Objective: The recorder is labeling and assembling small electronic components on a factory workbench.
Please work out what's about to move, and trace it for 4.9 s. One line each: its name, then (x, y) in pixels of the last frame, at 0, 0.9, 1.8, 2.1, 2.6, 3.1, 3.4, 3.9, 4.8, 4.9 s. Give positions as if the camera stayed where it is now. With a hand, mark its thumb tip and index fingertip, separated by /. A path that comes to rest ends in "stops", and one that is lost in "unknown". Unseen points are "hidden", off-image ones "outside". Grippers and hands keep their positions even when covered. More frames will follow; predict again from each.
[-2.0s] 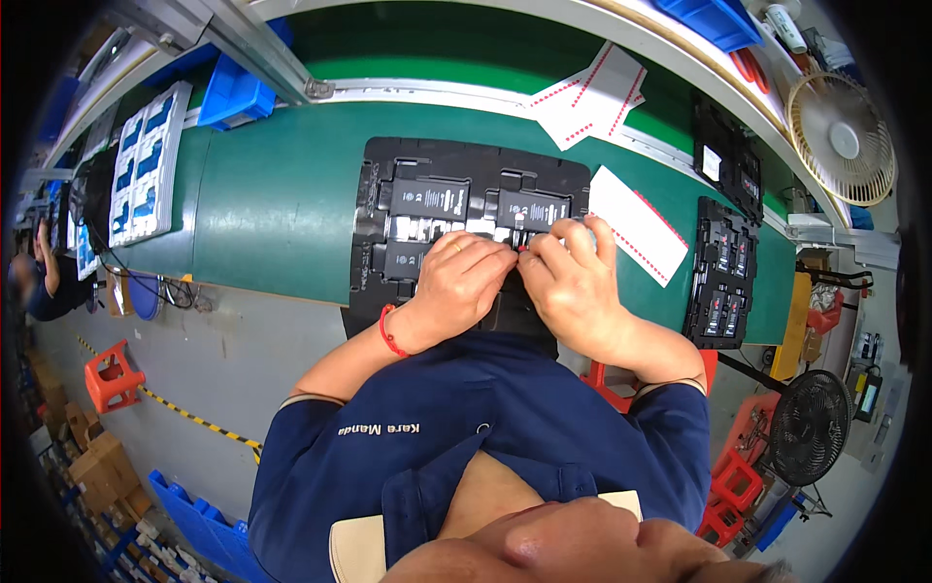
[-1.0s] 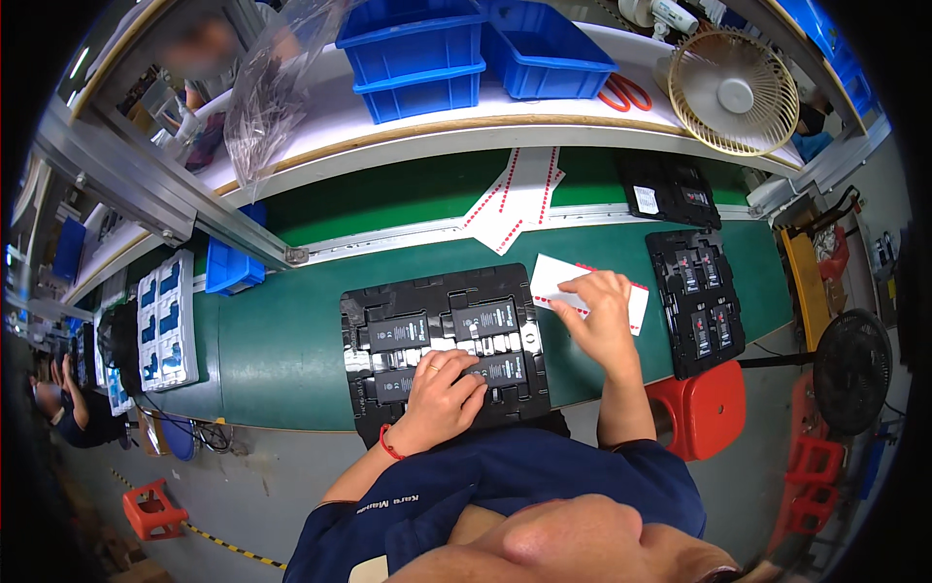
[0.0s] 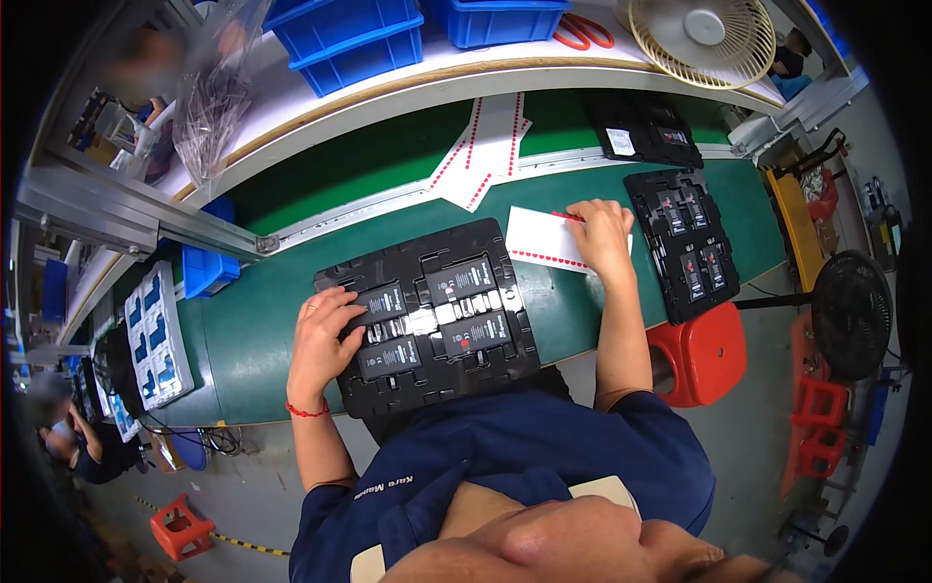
small red-tabbed sticker: hidden (556, 230) (357, 277) (361, 283) (361, 279) (354, 282) hidden hidden hidden hidden
left hand: (358, 330)/(358, 311) (361, 313)/(355, 303) (362, 298)/(359, 292) (364, 298)/(361, 292) (364, 298)/(362, 292) (364, 298)/(361, 291) (359, 299)/(356, 293) (356, 301)/(355, 295) (357, 307)/(354, 303) (362, 314)/(358, 310)
right hand: (571, 223)/(573, 212) (556, 234)/(557, 232) (361, 276)/(344, 255) (366, 281)/(344, 258) (371, 284)/(347, 256) (356, 270)/(347, 249) (358, 290)/(357, 284) (359, 296)/(365, 291) (369, 303)/(373, 296) (374, 319)/(361, 297)

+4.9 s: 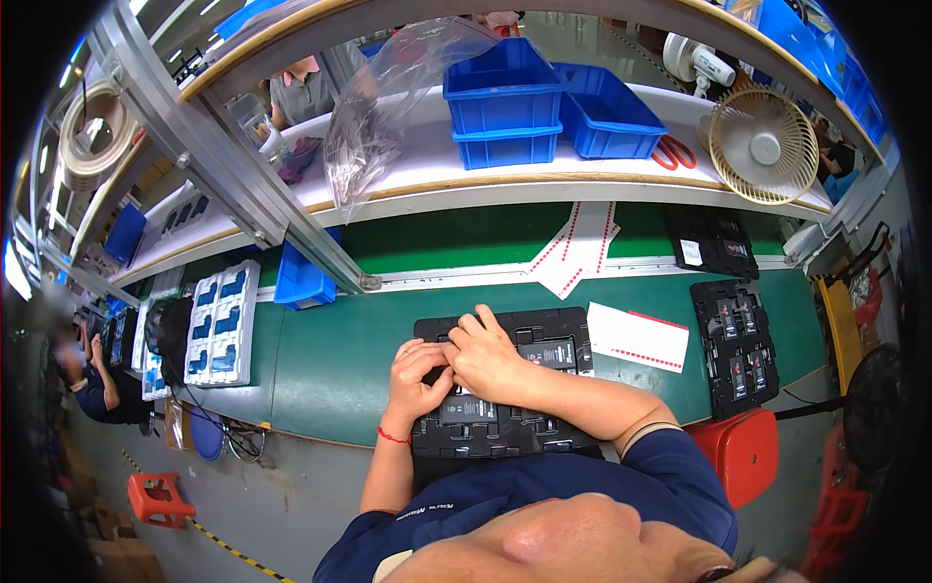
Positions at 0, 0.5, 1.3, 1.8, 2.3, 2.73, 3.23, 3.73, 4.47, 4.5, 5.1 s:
small red-tabbed sticker: hidden hidden hidden (625, 329) (489, 381) (481, 379) (471, 377) (461, 375) (464, 380) stops
right hand: (458, 373)/(452, 350) (574, 336)/(580, 324) (625, 326)/(626, 315) (628, 330)/(629, 329) (514, 394)/(493, 377) (486, 420)/(439, 404) (494, 404)/(458, 350) (461, 379)/(441, 340) (465, 387)/(441, 349) stops

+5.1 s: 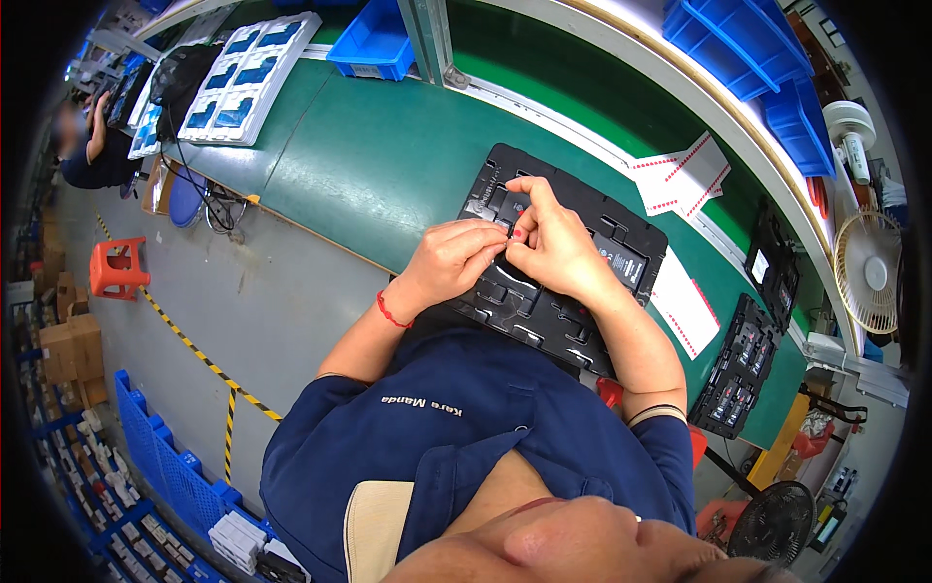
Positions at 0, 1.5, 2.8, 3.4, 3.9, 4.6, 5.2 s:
black plastic tray of batteries: (556, 259) (557, 261) (667, 263) (723, 366) (723, 363) (740, 373) (740, 373)
small red-tabbed sticker: (517, 235) (484, 268) (484, 268) hidden hidden hidden hidden
left hand: (497, 245)/(502, 238) (468, 272)/(469, 261) (512, 199)/(525, 172) (603, 224)/(619, 198) (606, 231)/(620, 205) (617, 237)/(626, 200) (622, 234)/(630, 197)
right hand: (516, 244)/(514, 186) (603, 283)/(624, 268) (713, 339)/(737, 324) (714, 418)/(718, 430) (705, 411)/(715, 427) (713, 327)/(726, 324) (712, 323)/(722, 320)

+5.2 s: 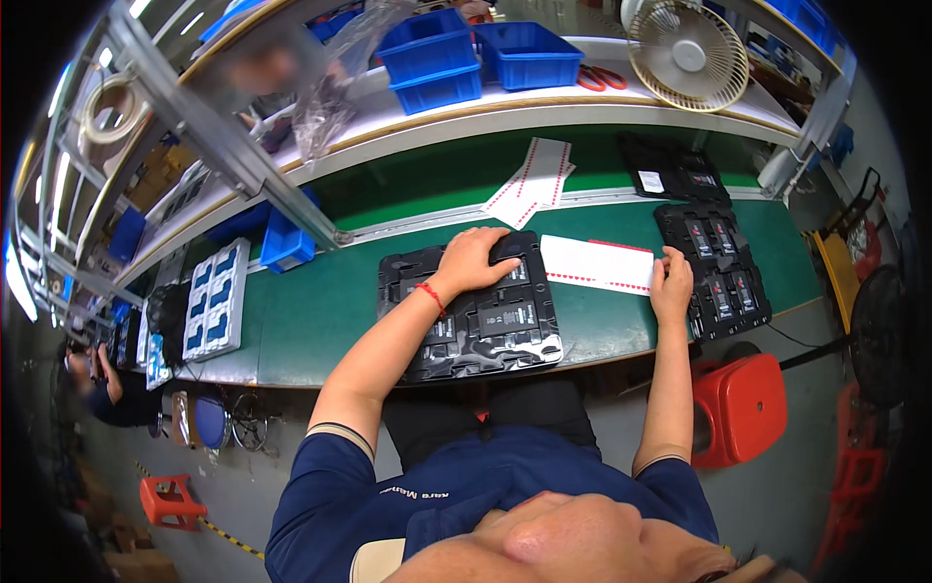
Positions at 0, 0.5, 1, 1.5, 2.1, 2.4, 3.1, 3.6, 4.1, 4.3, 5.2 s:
right hand: (659, 262)/(663, 250) (660, 265)/(665, 252) (660, 268)/(667, 254) (588, 412)/(589, 409) (567, 450)/(560, 443) (559, 454)/(556, 446) (553, 444)/(550, 442) (561, 439)/(559, 434) (594, 413)/(592, 407) (591, 410)/(592, 405) (512, 391)/(511, 364)

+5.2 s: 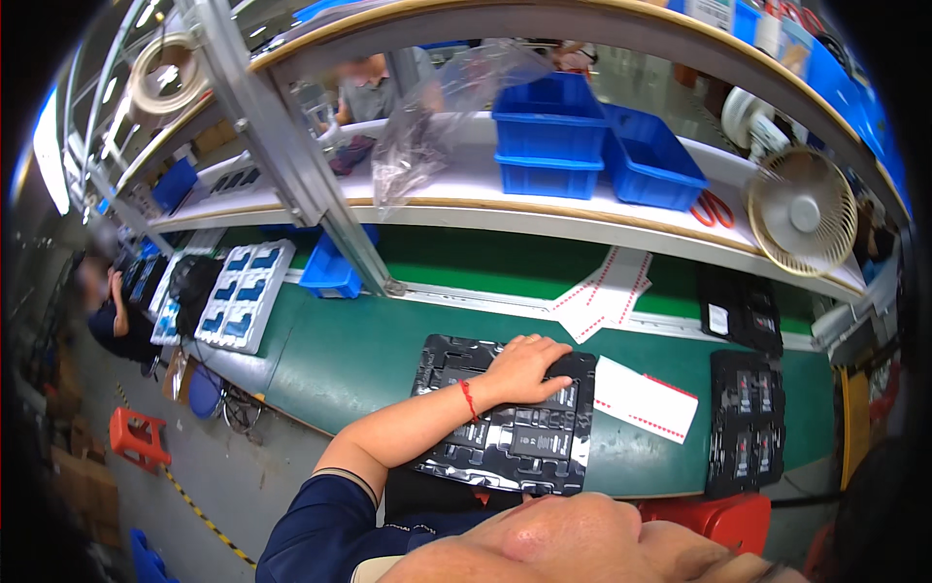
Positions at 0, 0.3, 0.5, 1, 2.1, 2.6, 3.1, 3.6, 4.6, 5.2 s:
small red-tabbed sticker: hidden hidden hidden hidden hidden hidden hidden hidden (648, 385) (593, 374)
left hand: (566, 383)/(567, 350) (572, 386)/(571, 353) (573, 384)/(573, 353) (575, 376)/(577, 345) (563, 377)/(567, 350) (579, 377)/(583, 349) (580, 374)/(581, 346) (570, 368)/(573, 341) (543, 375)/(549, 357) (530, 404)/(538, 382)
right hand: (518, 483)/(527, 457) (528, 480)/(533, 455) (530, 490)/(534, 467) (529, 493)/(539, 474) (518, 492)/(524, 469) (552, 482)/(568, 465) (554, 480)/(570, 462) (664, 442)/(668, 428) (648, 387)/(650, 388) (596, 378)/(598, 375)

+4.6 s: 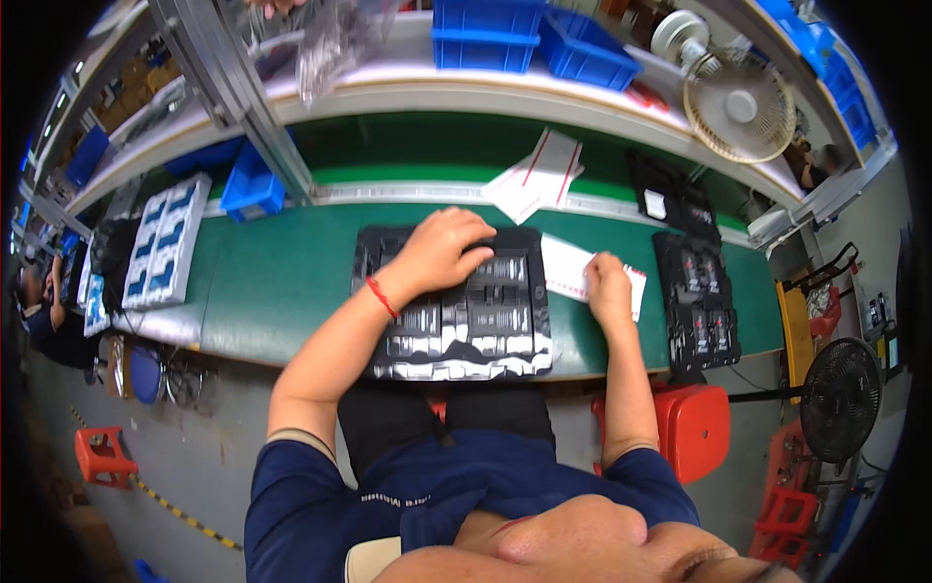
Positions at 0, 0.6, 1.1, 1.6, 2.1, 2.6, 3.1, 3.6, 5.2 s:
small red-tabbed sticker: (591, 264) (538, 248) (496, 229) (494, 236) (491, 239) (489, 247) hidden hidden hidden
left hand: (485, 255)/(489, 235) (476, 288)/(481, 263) (481, 259)/(482, 250) (482, 253)/(478, 247) (481, 256)/(481, 249) (479, 260)/(482, 254) (480, 278)/(477, 271) stops
right hand: (591, 266)/(594, 267) (542, 251)/(544, 248) (494, 232)/(485, 206) (497, 242)/(485, 221) (496, 241)/(495, 215) (497, 255)/(499, 250) (493, 273)/(497, 253) (603, 245)/(602, 245) (600, 259)/(602, 253)

